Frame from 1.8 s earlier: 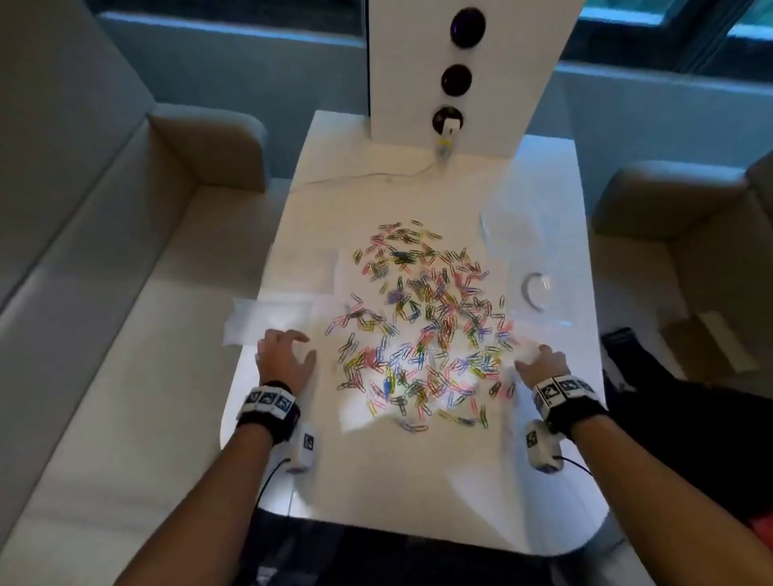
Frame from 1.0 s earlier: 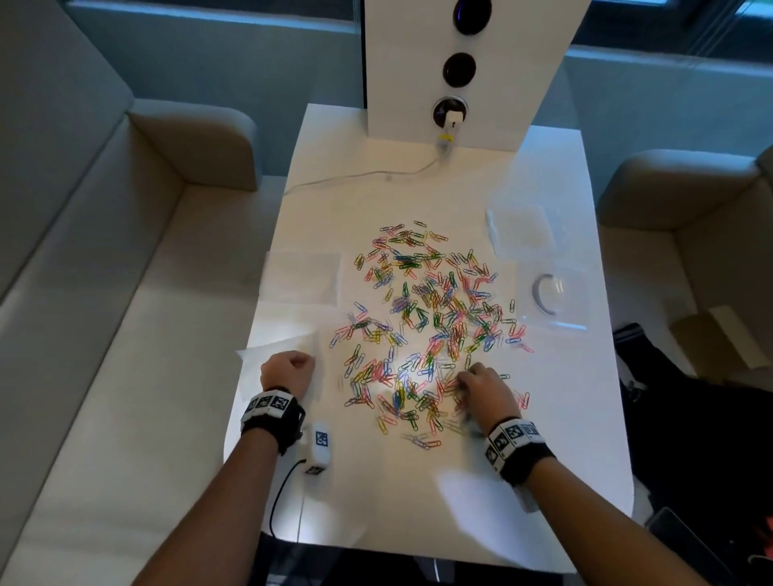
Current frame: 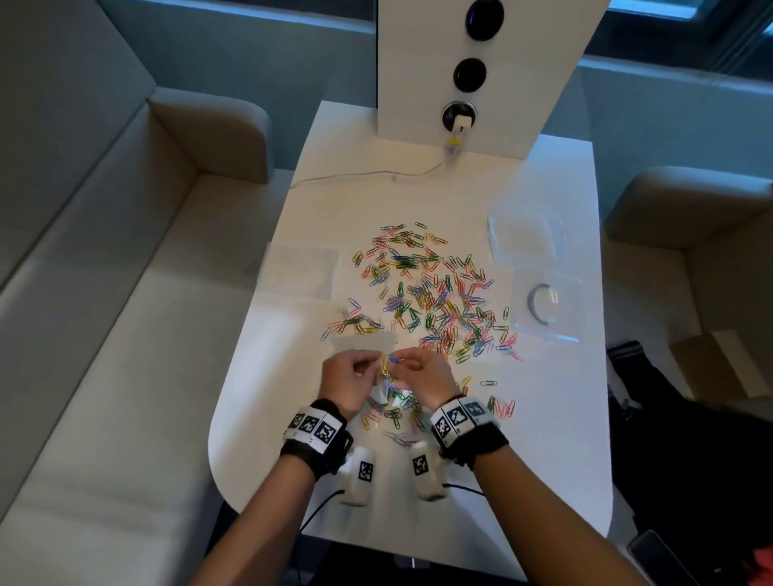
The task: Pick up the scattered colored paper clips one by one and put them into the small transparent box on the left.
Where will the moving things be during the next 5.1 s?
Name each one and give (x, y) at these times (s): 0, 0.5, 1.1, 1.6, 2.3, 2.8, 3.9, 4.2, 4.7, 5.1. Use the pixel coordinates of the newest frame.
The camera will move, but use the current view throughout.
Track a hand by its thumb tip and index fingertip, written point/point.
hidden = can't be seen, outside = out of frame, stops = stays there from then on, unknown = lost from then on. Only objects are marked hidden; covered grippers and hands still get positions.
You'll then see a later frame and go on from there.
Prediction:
small clear plastic bag: (364, 350) (369, 344) (364, 341) (372, 346) (395, 341) (327, 310) (330, 365) (342, 363) (357, 359) (338, 355)
left hand: (377, 364)/(381, 357) (379, 358)/(382, 349) (374, 355)/(381, 341) (387, 361)/(391, 348) (401, 348)/(406, 338) (294, 292)/(305, 279) (335, 372)/(343, 362) (358, 368)/(363, 360) (365, 373)/(374, 361) (340, 361)/(346, 349)
right hand: (388, 365)/(391, 360) (390, 367)/(385, 362) (443, 419)/(495, 378) (458, 391)/(454, 391) (417, 351)/(409, 352) (371, 286)/(360, 281) (397, 357)/(397, 364) (421, 341)/(415, 338) (385, 385)/(373, 371) (357, 365)/(353, 366)

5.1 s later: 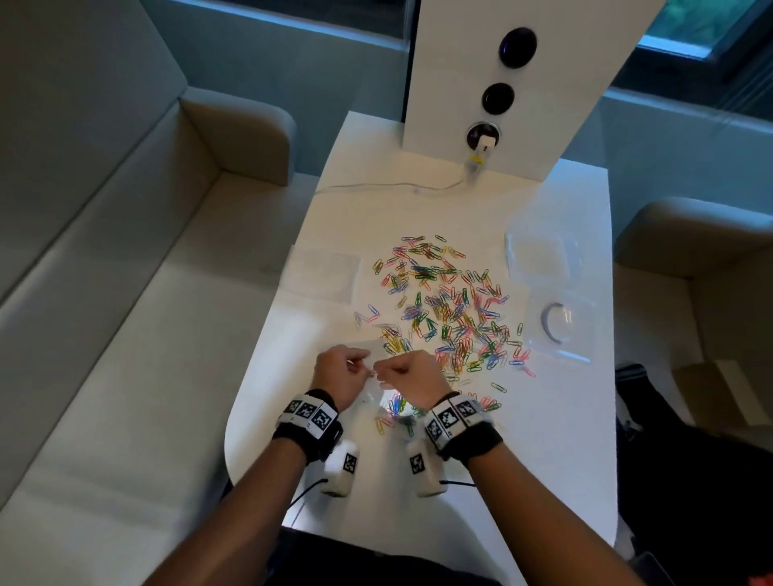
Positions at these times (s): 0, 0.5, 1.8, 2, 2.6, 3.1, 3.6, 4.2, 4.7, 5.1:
small clear plastic bag: (362, 360) (336, 345) (387, 369) (395, 365) (394, 367) (384, 371) (380, 373) (395, 374) (389, 372) (380, 367)
left hand: (362, 366)/(367, 354) (332, 359)/(340, 348) (396, 371)/(398, 360) (394, 373)/(398, 362) (392, 365)/(395, 352) (381, 361)/(385, 348) (376, 369)/(381, 355) (392, 371)/(396, 356) (393, 373)/(397, 360) (374, 363)/(376, 347)
right hand: (379, 371)/(375, 371) (387, 449)/(374, 407) (409, 374)/(403, 365) (411, 379)/(398, 371) (437, 374)/(430, 367) (442, 451)/(479, 395) (459, 410)/(457, 402) (417, 365)/(418, 353) (401, 382)/(390, 385) (420, 373)/(406, 366)

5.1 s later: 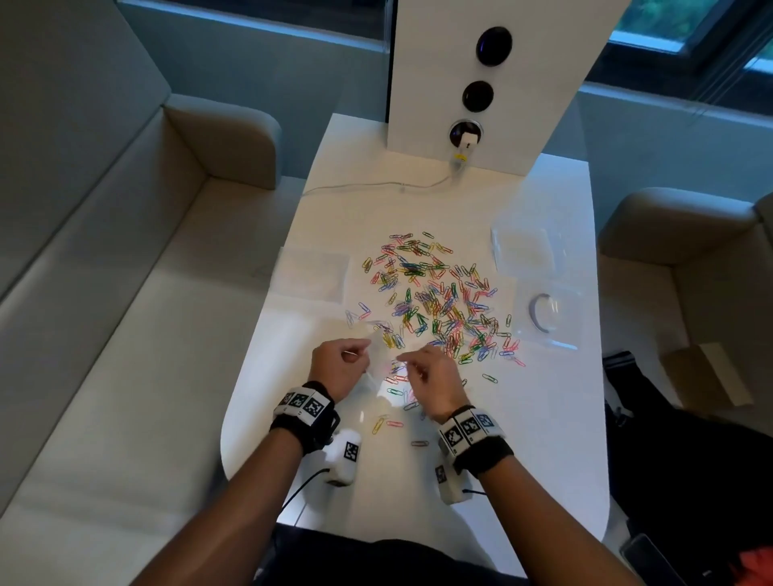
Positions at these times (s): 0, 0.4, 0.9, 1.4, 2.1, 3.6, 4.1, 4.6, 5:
small clear plastic bag: (372, 362) (357, 366) (371, 373) (385, 370) (390, 365) (361, 365) (371, 371) (368, 369) (375, 369)
bunch of colored paper clips: hidden hidden hidden hidden hidden (428, 379) (435, 358) (390, 374) (392, 381)
left hand: (365, 358)/(368, 343) (352, 357)/(355, 341) (366, 367)/(370, 353) (382, 365)/(385, 352) (393, 364)/(395, 354) (355, 361)/(359, 347) (367, 365)/(370, 352) (381, 370)/(384, 365) (382, 373)/(386, 364)
right hand: (411, 366)/(398, 360) (392, 454)/(373, 423) (454, 414)/(435, 396) (450, 372)/(450, 365) (397, 368)/(384, 361) (424, 387)/(427, 377) (428, 369)/(426, 364) (390, 385)/(381, 387) (392, 393)/(386, 391)

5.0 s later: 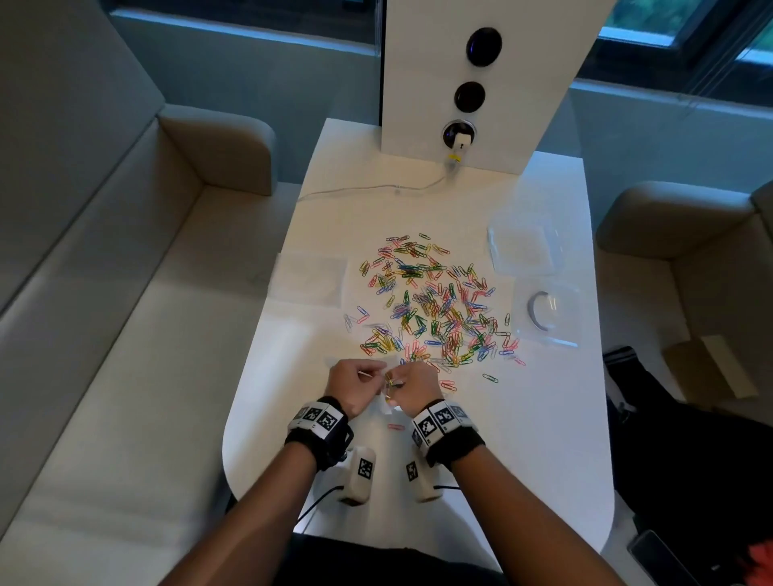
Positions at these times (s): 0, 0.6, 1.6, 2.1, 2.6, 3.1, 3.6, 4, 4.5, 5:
small clear plastic bag: (374, 372) (364, 380) (351, 386) (367, 379) (365, 377) (338, 370) (340, 376) (350, 367) (369, 357) (364, 357)
bunch of colored paper clips: hidden hidden hidden hidden hidden hidden (393, 356) (416, 348) (376, 331) hidden
left hand: (382, 376)/(385, 367) (357, 372)/(359, 359) (342, 381)/(348, 369) (360, 377)/(365, 365) (361, 371)/(364, 360) (328, 366)/(330, 356) (334, 372)/(335, 361) (344, 364)/(344, 354) (360, 350)/(363, 343) (359, 350)/(361, 341)
right hand: (392, 396)/(386, 395) (436, 429)/(465, 376) (407, 375)/(403, 372) (388, 374)/(386, 368) (371, 373)/(361, 373) (369, 363)/(363, 332) (408, 368)/(389, 357) (423, 353)/(421, 345) (388, 344)/(383, 335) (369, 356)/(360, 359)

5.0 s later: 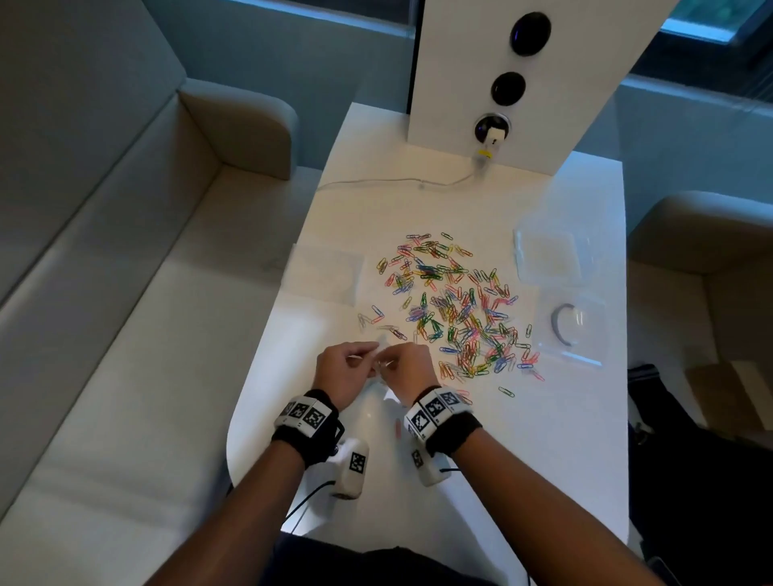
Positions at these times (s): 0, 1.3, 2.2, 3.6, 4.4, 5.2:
small clear plastic bag: (377, 362) (364, 378) (382, 388) (380, 375) (397, 387) (358, 394)
left hand: (373, 356)/(376, 346) (353, 368)/(358, 360) (374, 372)/(379, 364) (369, 364)/(374, 356) (391, 373)/(395, 367) (348, 382)/(351, 373)
right hand: (382, 362)/(373, 364) (411, 390)/(404, 379) (392, 385)/(375, 390) (442, 371)/(435, 367) (401, 373)/(391, 377) (413, 428)/(408, 392)

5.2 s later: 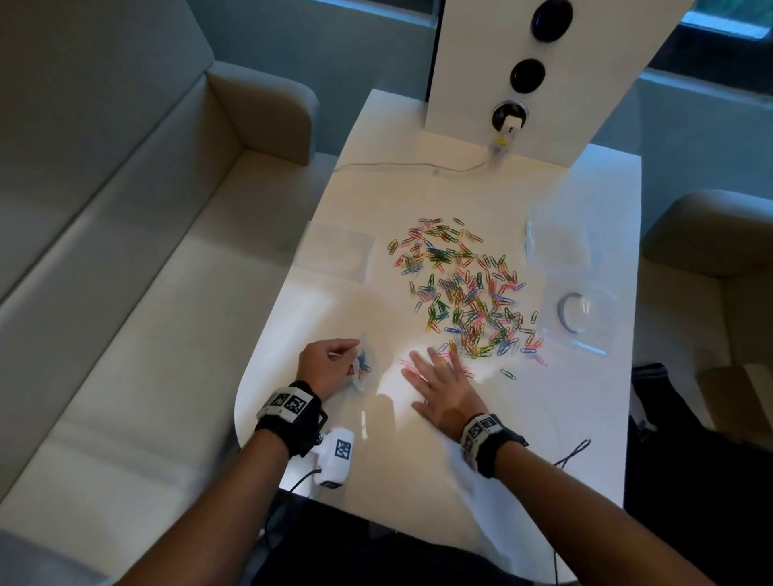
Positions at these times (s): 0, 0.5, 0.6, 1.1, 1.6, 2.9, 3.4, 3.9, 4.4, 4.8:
small clear plastic bag: (361, 364) (366, 365) (368, 363) (395, 356) (404, 359) (390, 364) (404, 358) (414, 353) (394, 341) (395, 336)
left hand: (352, 351)/(356, 343) (357, 353)/(362, 346) (361, 351)/(365, 345) (388, 339)/(394, 335) (400, 340)/(408, 337) (379, 344)/(388, 337) (401, 341)/(395, 328) (408, 334)/(411, 332) (391, 319)/(394, 318) (391, 315)/(394, 315)
right hand: (414, 402)/(410, 368) (457, 375)/(443, 346) (456, 369)/(442, 354) (439, 334)/(436, 325) (409, 354)/(399, 353) (465, 404)/(452, 387) (463, 343)/(462, 336) (431, 345)/(410, 337) (488, 345)/(519, 332) (486, 343)/(483, 342)

